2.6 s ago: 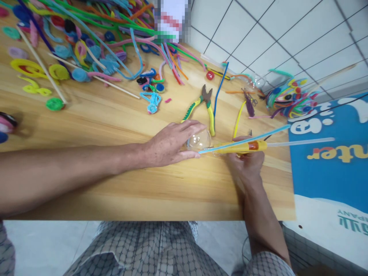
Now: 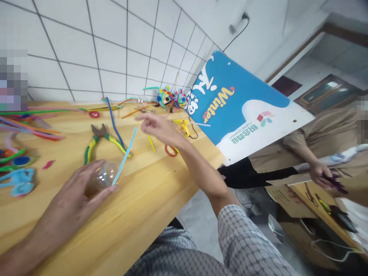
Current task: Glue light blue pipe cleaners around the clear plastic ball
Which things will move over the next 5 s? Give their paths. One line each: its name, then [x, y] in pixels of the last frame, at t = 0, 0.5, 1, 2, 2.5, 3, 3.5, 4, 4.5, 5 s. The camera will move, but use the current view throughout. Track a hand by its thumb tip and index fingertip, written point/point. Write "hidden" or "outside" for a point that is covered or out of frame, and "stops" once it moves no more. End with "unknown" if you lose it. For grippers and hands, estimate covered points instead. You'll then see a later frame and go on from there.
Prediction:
light blue pipe cleaner: [125, 156] [136, 153] [133, 148] [124, 149] [126, 148] [125, 151] [122, 152] [120, 153] [112, 156] [111, 161]
left hand: [111, 184]/[108, 158] [117, 185]/[109, 161] [118, 186]/[109, 162] [117, 188]/[111, 162] [117, 188]/[112, 162] [114, 187]/[111, 165] [114, 189]/[112, 166] [114, 187]/[110, 168] [109, 188]/[105, 171] [111, 189]/[105, 167]
right hand: [141, 144]/[136, 129] [113, 177]/[113, 173] [108, 177]/[115, 174] [108, 175]/[119, 170] [109, 174]/[119, 170] [105, 177]/[121, 172] [106, 176]/[121, 170] [103, 179]/[119, 172] [99, 180]/[116, 171] [101, 181]/[110, 169]

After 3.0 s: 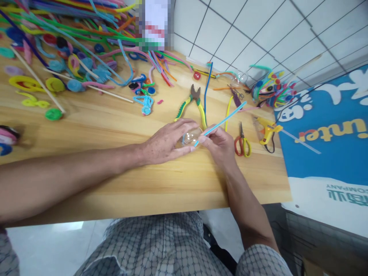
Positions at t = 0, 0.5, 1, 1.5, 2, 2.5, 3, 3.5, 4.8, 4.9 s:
light blue pipe cleaner: [221, 123] [218, 123] [216, 123] [210, 123] [207, 126] [208, 125] [208, 128] [208, 129] [201, 124] [201, 123]
right hand: [195, 137]/[202, 139] [196, 136]/[203, 138] [193, 137]/[201, 138] [192, 136]/[200, 136] [194, 138]/[198, 132] [194, 138]/[199, 135] [196, 139]/[200, 136] [198, 140]/[200, 136] [195, 128]/[196, 125] [194, 129]/[196, 125]

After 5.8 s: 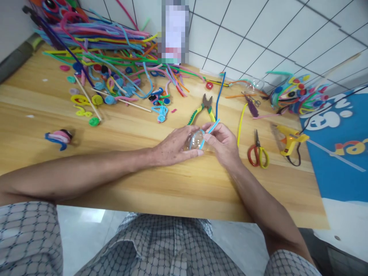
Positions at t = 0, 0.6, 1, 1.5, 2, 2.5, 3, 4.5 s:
light blue pipe cleaner: [208, 133] [205, 137] [205, 138] [203, 138] [201, 142] [199, 142] stops
left hand: [204, 155]/[203, 131] [202, 157]/[206, 132] [202, 157]/[205, 133] [201, 153]/[204, 134] [200, 146]/[204, 135] [202, 143]/[198, 136] [201, 142]/[199, 135] [202, 146]/[198, 136]
right hand: [203, 136]/[206, 133] [206, 132]/[207, 132] [203, 133]/[206, 132] [204, 133]/[205, 133] [202, 137]/[203, 135] [199, 138]/[200, 137] stops

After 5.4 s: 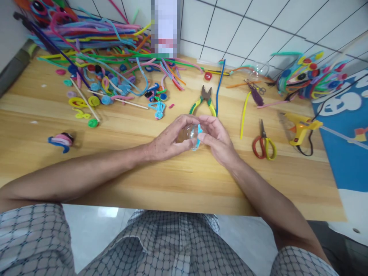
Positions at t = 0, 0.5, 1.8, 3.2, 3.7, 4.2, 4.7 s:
clear plastic ball: [191, 136] [191, 134] [192, 134] [190, 121] [193, 126] [190, 124] [191, 141]
light blue pipe cleaner: [199, 136] [198, 132] [194, 132] [184, 125] [188, 128] [188, 124] [192, 137]
left hand: [196, 142]/[200, 126] [200, 145]/[201, 124] [194, 148]/[196, 120] [186, 114]/[193, 114] [191, 123]/[196, 121] [188, 112]/[194, 117] [195, 122]/[198, 139]
right hand: [196, 134]/[199, 119] [197, 135]/[199, 120] [194, 138]/[199, 121] [186, 136]/[198, 113] [188, 140]/[199, 113] [196, 137]/[202, 113] [190, 150]/[187, 123]

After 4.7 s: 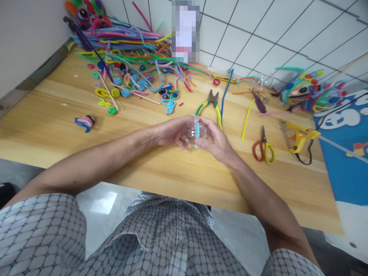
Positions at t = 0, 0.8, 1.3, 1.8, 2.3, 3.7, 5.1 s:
clear plastic ball: [196, 134] [207, 126] [204, 128] [203, 133] [204, 135] [203, 130] [204, 130]
light blue pipe cleaner: [198, 131] [218, 118] [231, 130] [224, 142] [226, 143] [229, 125] [230, 126]
yellow hot glue gun: [301, 136] [301, 136] [301, 136] [301, 136] hidden [249, 125] [249, 126]
left hand: [201, 118]/[203, 134] [209, 144]/[216, 112] [203, 142]/[211, 116] [199, 145]/[210, 123] [203, 147]/[211, 124] [203, 141]/[210, 118] [204, 143]/[210, 119]
right hand: [196, 139]/[194, 118] [212, 123]/[209, 112] [251, 115]/[228, 119] [292, 142]/[297, 150] unknown

